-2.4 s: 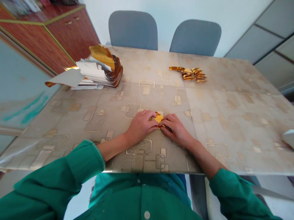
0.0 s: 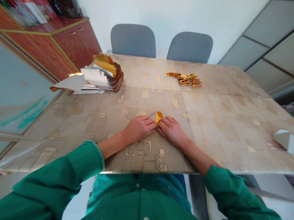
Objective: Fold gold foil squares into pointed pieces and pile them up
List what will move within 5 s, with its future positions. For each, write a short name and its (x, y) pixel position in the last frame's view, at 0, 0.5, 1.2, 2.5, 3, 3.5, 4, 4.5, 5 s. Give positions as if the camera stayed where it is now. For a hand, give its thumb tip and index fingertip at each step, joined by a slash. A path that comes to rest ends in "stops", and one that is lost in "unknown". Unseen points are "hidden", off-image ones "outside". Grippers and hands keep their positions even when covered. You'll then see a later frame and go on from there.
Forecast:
left hand: (155, 128)/(153, 127) (154, 124)/(153, 124) (150, 136)/(154, 130) (149, 136)/(156, 130) (150, 136)/(156, 131) (151, 136)/(156, 130) (154, 132)/(157, 130) (155, 124)/(154, 114) (155, 125)/(155, 120)
right hand: (157, 126)/(159, 129) (157, 131)/(157, 125) (157, 126)/(159, 128) (157, 123)/(161, 124) (160, 123)/(164, 115) (160, 125)/(160, 123) (160, 124)/(160, 122) (158, 122)/(159, 118) (159, 123)/(158, 119)

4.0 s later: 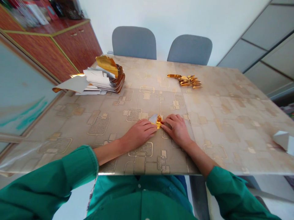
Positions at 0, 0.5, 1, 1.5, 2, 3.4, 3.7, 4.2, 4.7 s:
gold foil piece: (157, 121) (156, 121) (157, 123) (159, 123) (157, 126) (154, 128) (154, 127) (154, 124) (154, 123)
left hand: (156, 133)/(158, 130) (157, 124)/(155, 115) (156, 126)/(157, 121) (156, 125)/(158, 121) (154, 128)/(159, 126) (151, 131)/(151, 129) (150, 132)/(153, 131) (149, 128)/(150, 128) (150, 125)/(149, 124)
right hand: (161, 124)/(162, 123) (159, 123)/(160, 119) (160, 123)/(159, 120) (163, 125)/(159, 120) (164, 132)/(160, 131) (160, 131)/(158, 133) (160, 131)/(157, 130) (161, 132)/(156, 129) (159, 123)/(157, 126)

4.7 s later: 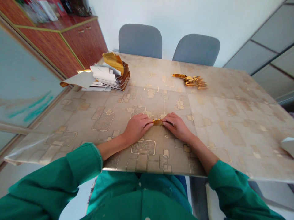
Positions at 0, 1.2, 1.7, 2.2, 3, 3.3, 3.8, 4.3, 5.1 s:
left hand: (153, 124)/(153, 123) (153, 122)/(153, 118) (153, 126)/(155, 124) (153, 119)/(154, 120) (155, 121)/(156, 122) (154, 128)/(157, 126) (153, 131)/(158, 127) (153, 131)/(156, 128) (153, 133)/(156, 128)

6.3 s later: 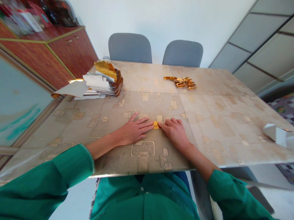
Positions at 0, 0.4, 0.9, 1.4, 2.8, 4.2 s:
gold foil piece: (156, 125) (155, 125) (154, 127) (155, 127) (152, 117) (154, 113)
left hand: (146, 135)/(155, 128) (144, 137)/(154, 130) (143, 142)/(152, 133) (148, 142)/(150, 135) (149, 117)/(153, 115) (150, 115)/(147, 115)
right hand: (161, 129)/(158, 124) (159, 132)/(155, 129) (160, 137)/(156, 131) (154, 135)/(153, 127) (159, 119)/(156, 121) (159, 115)/(156, 111)

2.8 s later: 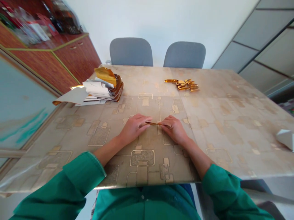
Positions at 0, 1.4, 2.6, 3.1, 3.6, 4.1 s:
right hand: (160, 125)/(157, 127) (160, 121)/(157, 117) (155, 126)/(159, 133) (156, 127)/(153, 130) (156, 128)/(152, 122) (156, 128)/(151, 120)

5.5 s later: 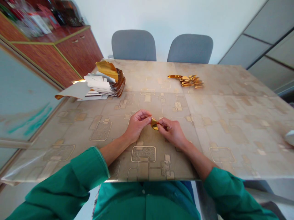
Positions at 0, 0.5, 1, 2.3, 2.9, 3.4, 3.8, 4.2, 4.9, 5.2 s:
left hand: (154, 118)/(151, 116) (154, 119)/(153, 119) (153, 116)/(153, 118) (156, 119)/(153, 120) (156, 122)/(156, 118) (156, 121)/(158, 120) (155, 122)/(160, 121) (157, 122)/(161, 124) (156, 122)/(159, 125) (156, 123)/(157, 125)
right hand: (158, 126)/(158, 129) (159, 124)/(159, 129) (160, 125)/(161, 129) (157, 123)/(157, 123) (159, 124)/(156, 119) (159, 125)/(155, 118) (158, 122)/(156, 120) stops

